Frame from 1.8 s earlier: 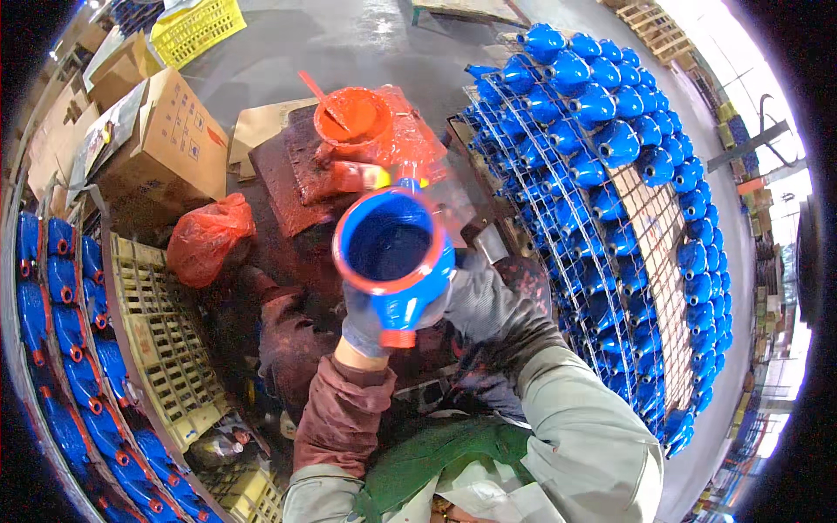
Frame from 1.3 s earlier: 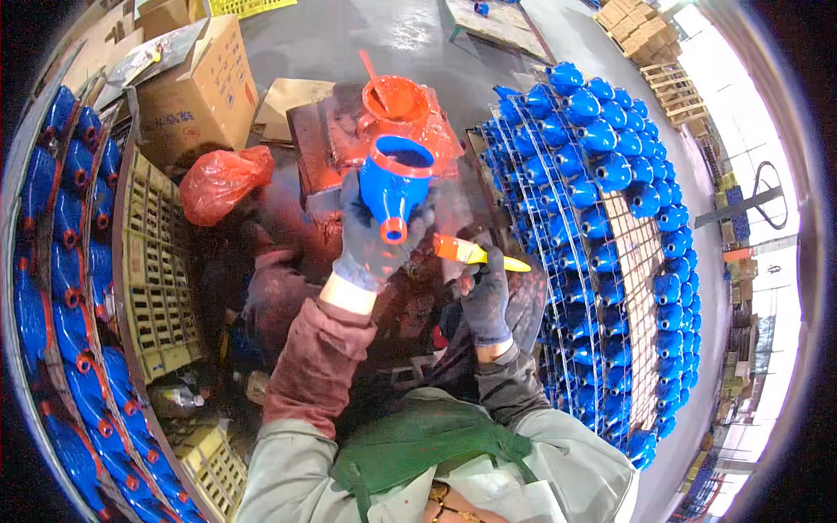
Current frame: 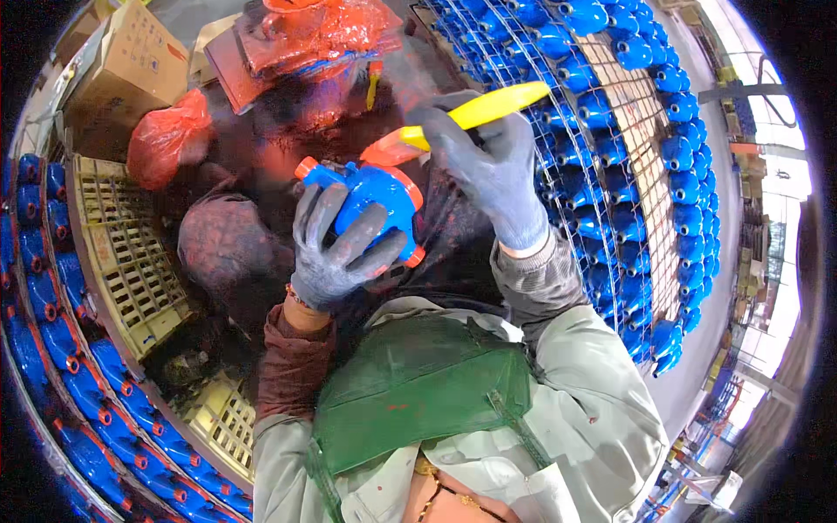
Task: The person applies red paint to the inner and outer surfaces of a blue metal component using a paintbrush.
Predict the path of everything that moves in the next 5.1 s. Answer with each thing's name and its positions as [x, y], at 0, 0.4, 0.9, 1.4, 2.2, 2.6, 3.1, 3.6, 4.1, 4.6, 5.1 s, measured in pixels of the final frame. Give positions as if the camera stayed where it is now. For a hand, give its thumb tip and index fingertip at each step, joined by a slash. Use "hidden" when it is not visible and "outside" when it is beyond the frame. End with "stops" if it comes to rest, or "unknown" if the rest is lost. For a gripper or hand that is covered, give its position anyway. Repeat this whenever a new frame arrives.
yellow-handled paintbrush: [445, 123] [428, 128] [429, 118] [473, 176] [415, 154] [403, 159] [384, 162] [389, 169] [432, 413] [378, 510] [329, 151]
blue metal valve housing: [369, 209] [381, 212] [388, 209] [376, 204] [327, 160] [322, 168] [278, 199] [157, 474] [186, 416] [191, 430] [192, 508]
left hand: [383, 239]/[398, 239] [397, 249]/[413, 243] [397, 251]/[418, 244] [390, 240]/[403, 227] [354, 183]/[294, 146] [306, 182]/[302, 152] [222, 204]/[264, 167] [155, 514]/[116, 434] [210, 473]/[148, 398] [235, 484]/[179, 425] outside/[122, 459]
right hand: [426, 129]/[421, 115] [417, 149]/[420, 138] [404, 136]/[419, 130] [463, 174]/[456, 159] [413, 151]/[406, 143] [401, 155]/[396, 148] [378, 164]/[373, 157] [392, 162]/[373, 156] [480, 412]/[433, 403] [355, 509]/outside [340, 138]/[318, 129]

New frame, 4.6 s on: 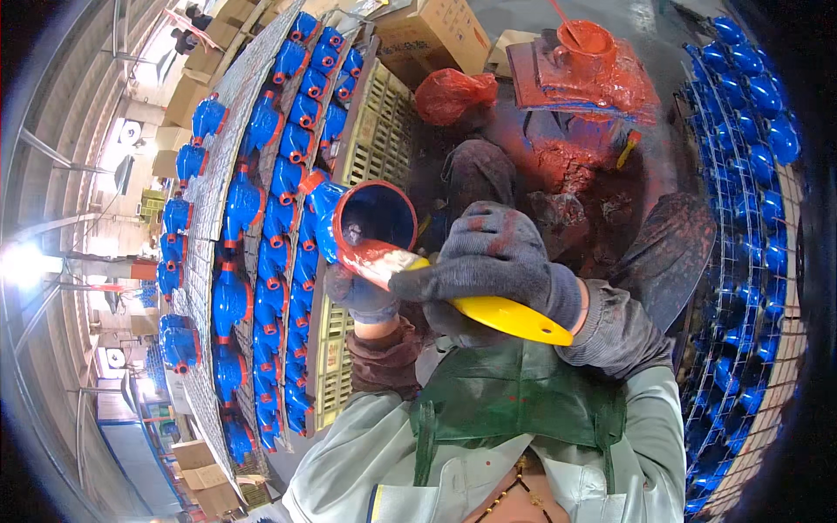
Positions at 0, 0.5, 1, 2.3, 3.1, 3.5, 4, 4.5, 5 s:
yellow-handled paintbrush: [445, 288] [566, 141] [576, 165] hidden hidden hidden hidden hidden hidden
blue metal valve housing: [361, 225] [321, 233] [172, 259] hidden hidden [175, 315] stops
left hand: [339, 285]/[352, 223] [278, 257]/[307, 185] [178, 258]/[148, 262] [554, 249]/[553, 234] [554, 247]/[563, 229] [560, 254]/[557, 245] [571, 253]/[565, 238] [569, 252]/[568, 238] [580, 256]/[578, 238]
right hand: [424, 295]/[412, 280] [575, 135]/[565, 124] [581, 158]/[571, 151] unknown

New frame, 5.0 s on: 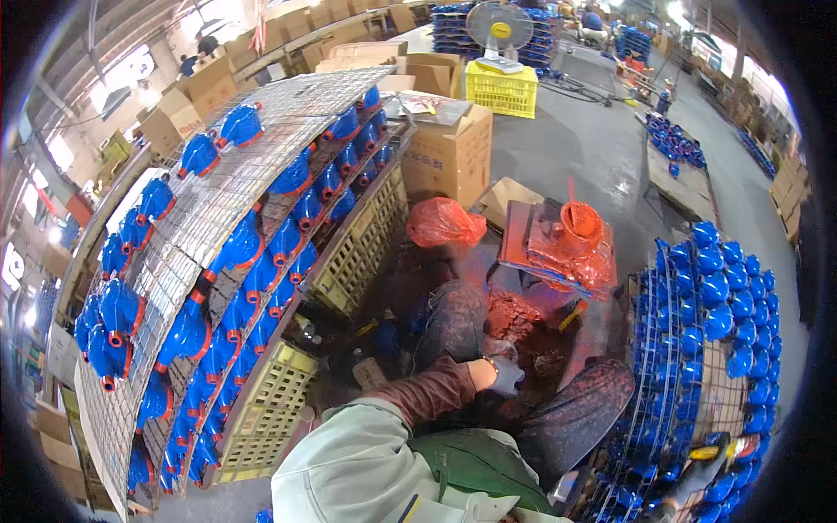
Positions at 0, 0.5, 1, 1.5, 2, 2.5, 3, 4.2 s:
yellow-handled paintbrush: [722, 450] [695, 363] [632, 273] [595, 226] [622, 249] [633, 249] [627, 255] [624, 254]
blue metal valve housing: hidden [603, 314] [518, 235] [488, 187] [512, 198] [552, 273] [551, 279] [551, 253]
left hand: [513, 393]/[512, 377] [553, 298]/[627, 284] [499, 198]/[534, 208] [447, 189]/[479, 179] [467, 201]/[496, 187] [559, 290]/[551, 223] [560, 291]/[560, 236] [528, 225]/[576, 253]
right hand: [706, 450]/[727, 441] [663, 368]/[686, 354] [629, 274]/[635, 259] [595, 221]/[597, 229] [627, 244]/[623, 249] [653, 251]/[637, 241] [637, 252]/[632, 254] [640, 251]/[628, 250]

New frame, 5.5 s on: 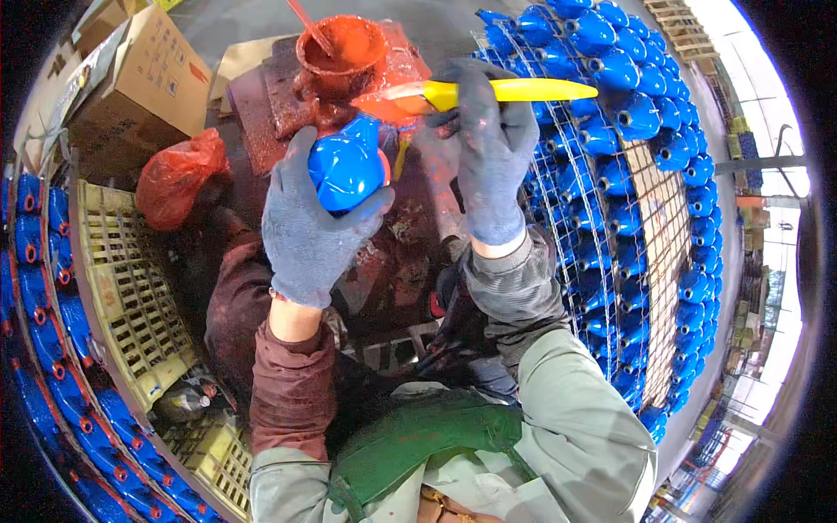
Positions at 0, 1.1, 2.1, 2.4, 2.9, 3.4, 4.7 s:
yellow-handled paintbrush: [464, 93] [461, 81] [477, 96] [477, 116] [476, 143] [493, 330] [598, 196]
blue metal valve housing: [348, 167] [364, 174] [379, 208] [359, 215] [383, 159] [411, 304] [544, 183]
left hand: [382, 194]/[308, 133] [237, 179]/[342, 141] [328, 170]/[373, 143] [346, 172]/[420, 164] [287, 180]/[359, 125] [428, 329]/[355, 280] [281, 326]/[284, 312]
right hand: [462, 78]/[452, 65] [494, 77]/[446, 75] [498, 76]/[472, 74] [407, 120]/[360, 122] [470, 123]/[427, 125] [522, 362]/[420, 277] [582, 175]/[546, 147]

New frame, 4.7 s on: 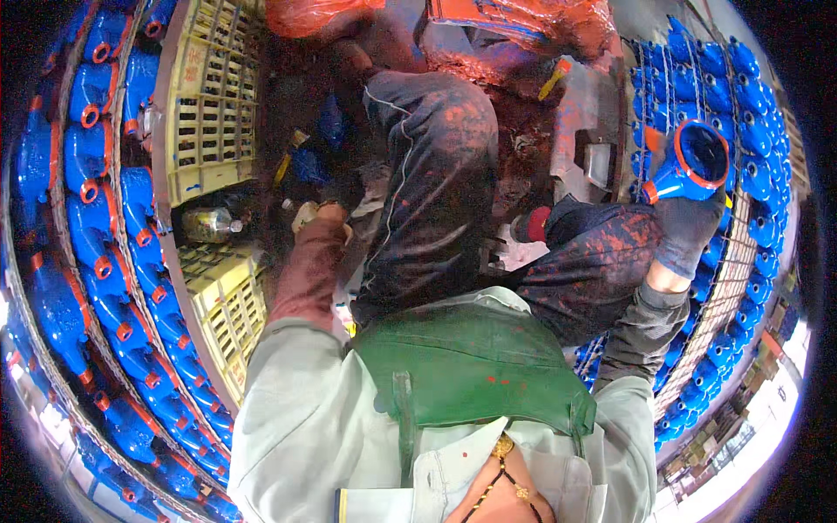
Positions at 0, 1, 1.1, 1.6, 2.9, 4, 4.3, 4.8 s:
yellow-handled paintbrush: [722, 200] [624, 181] [622, 183] [648, 214] [619, 182] [618, 181] [638, 249] [590, 291]
blue metal valve housing: [688, 163] [582, 169] [583, 169] [613, 196] [615, 228] [523, 185] stops
stained white rag: [309, 217] [511, 200] [528, 208] [525, 197] [409, 115] hidden hidden hidden
left hand: [349, 182]/[356, 170] [516, 227]/[523, 216] [541, 240]/[541, 229] [558, 205]/[552, 207] [410, 136]/[411, 111] [491, 153]/[530, 152] [493, 153]/[532, 142] [495, 164]/[536, 151]
right hand: [717, 176]/[702, 138] [632, 167]/[607, 136] [628, 170]/[603, 138] [653, 219]/[633, 167] [656, 203]/[617, 175] [603, 175]/[615, 156] [653, 263]/[640, 221] [583, 276]/[598, 267]

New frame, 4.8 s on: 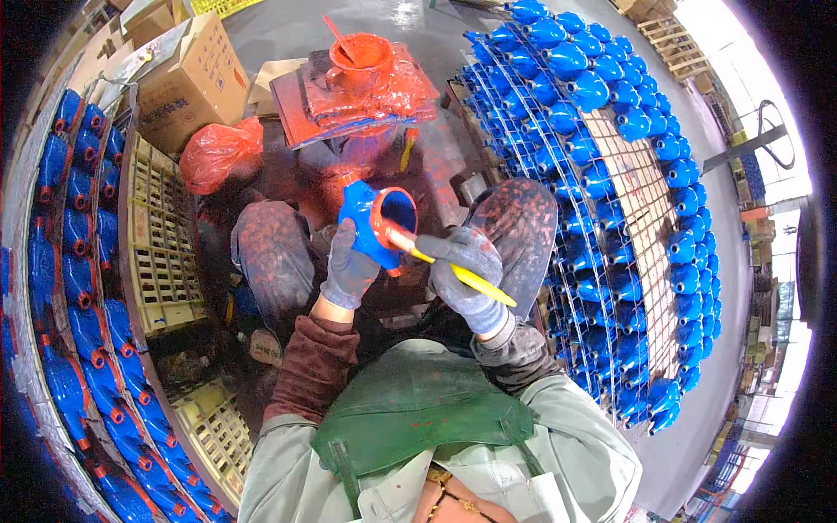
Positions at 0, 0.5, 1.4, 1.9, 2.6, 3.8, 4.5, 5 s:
yellow-handled paintbrush: [442, 264] [491, 222] [459, 206] [396, 185] [404, 199] [680, 247] [705, 224] [557, 80]
blue metal valve housing: [375, 224] [386, 229] [308, 230] hidden hidden hidden hidden hidden
blue metal valve housing: hidden hidden hidden hidden hidden [687, 246] [643, 211] [342, 64]
left hand: [340, 221]/[375, 201] [403, 255]/[358, 201] [257, 233]/[314, 200] unknown
right hand: [432, 258]/[429, 241] [503, 219]/[488, 205] [468, 195]/[449, 194] [392, 181]/[377, 167] [394, 210]/[384, 180] [661, 249]/[679, 235] [684, 214]/[701, 204] [585, 81]/[558, 52]

